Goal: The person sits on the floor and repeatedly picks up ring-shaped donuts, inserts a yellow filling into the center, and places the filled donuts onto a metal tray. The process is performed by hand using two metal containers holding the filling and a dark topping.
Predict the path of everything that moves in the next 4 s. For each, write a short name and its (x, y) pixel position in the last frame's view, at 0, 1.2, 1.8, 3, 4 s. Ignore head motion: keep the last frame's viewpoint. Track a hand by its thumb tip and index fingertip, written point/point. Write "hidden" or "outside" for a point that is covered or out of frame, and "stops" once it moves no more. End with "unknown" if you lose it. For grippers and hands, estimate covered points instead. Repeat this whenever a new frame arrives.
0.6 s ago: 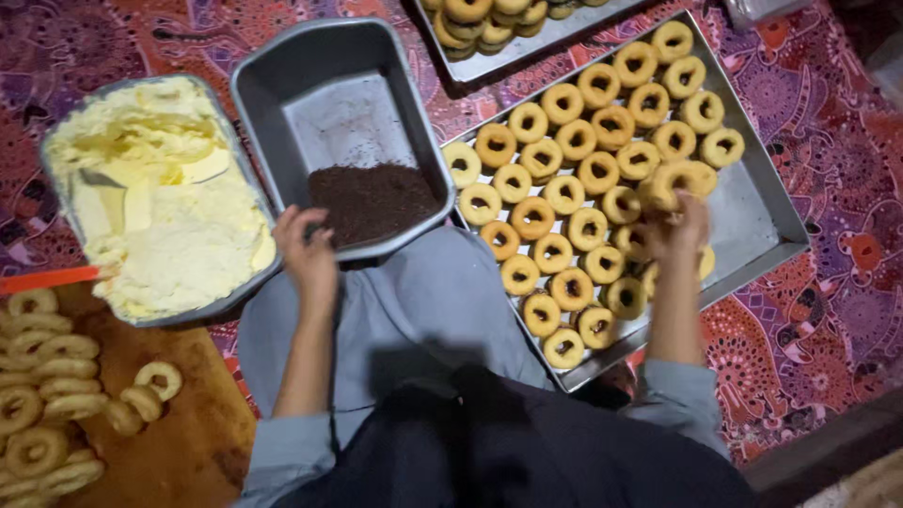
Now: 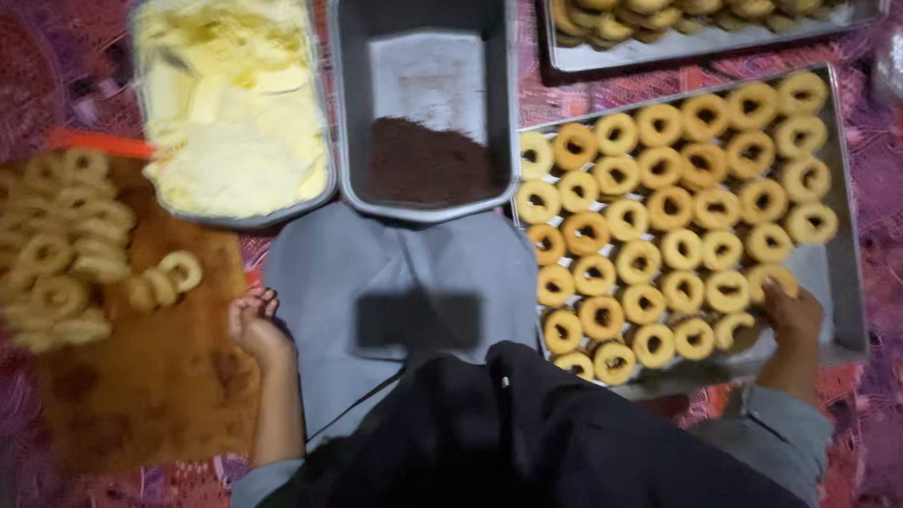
golden ring donut: (772, 284) (741, 298) stops
golden ring donut: (140, 292) (121, 371) (145, 307) (132, 304) (326, 161)
golden ring donut: (161, 286) (160, 345) (103, 237) (5, 314) (404, 167)
left hand: (252, 299)/(253, 303) (250, 310)/(243, 287) (234, 275)/(257, 255) (224, 272)/(240, 248) (390, 182)/(384, 178)
right hand: (761, 265)/(767, 270) (285, 288)/(282, 261) (248, 219)/(237, 209) (235, 277)/(209, 266) (466, 165)/(460, 154)

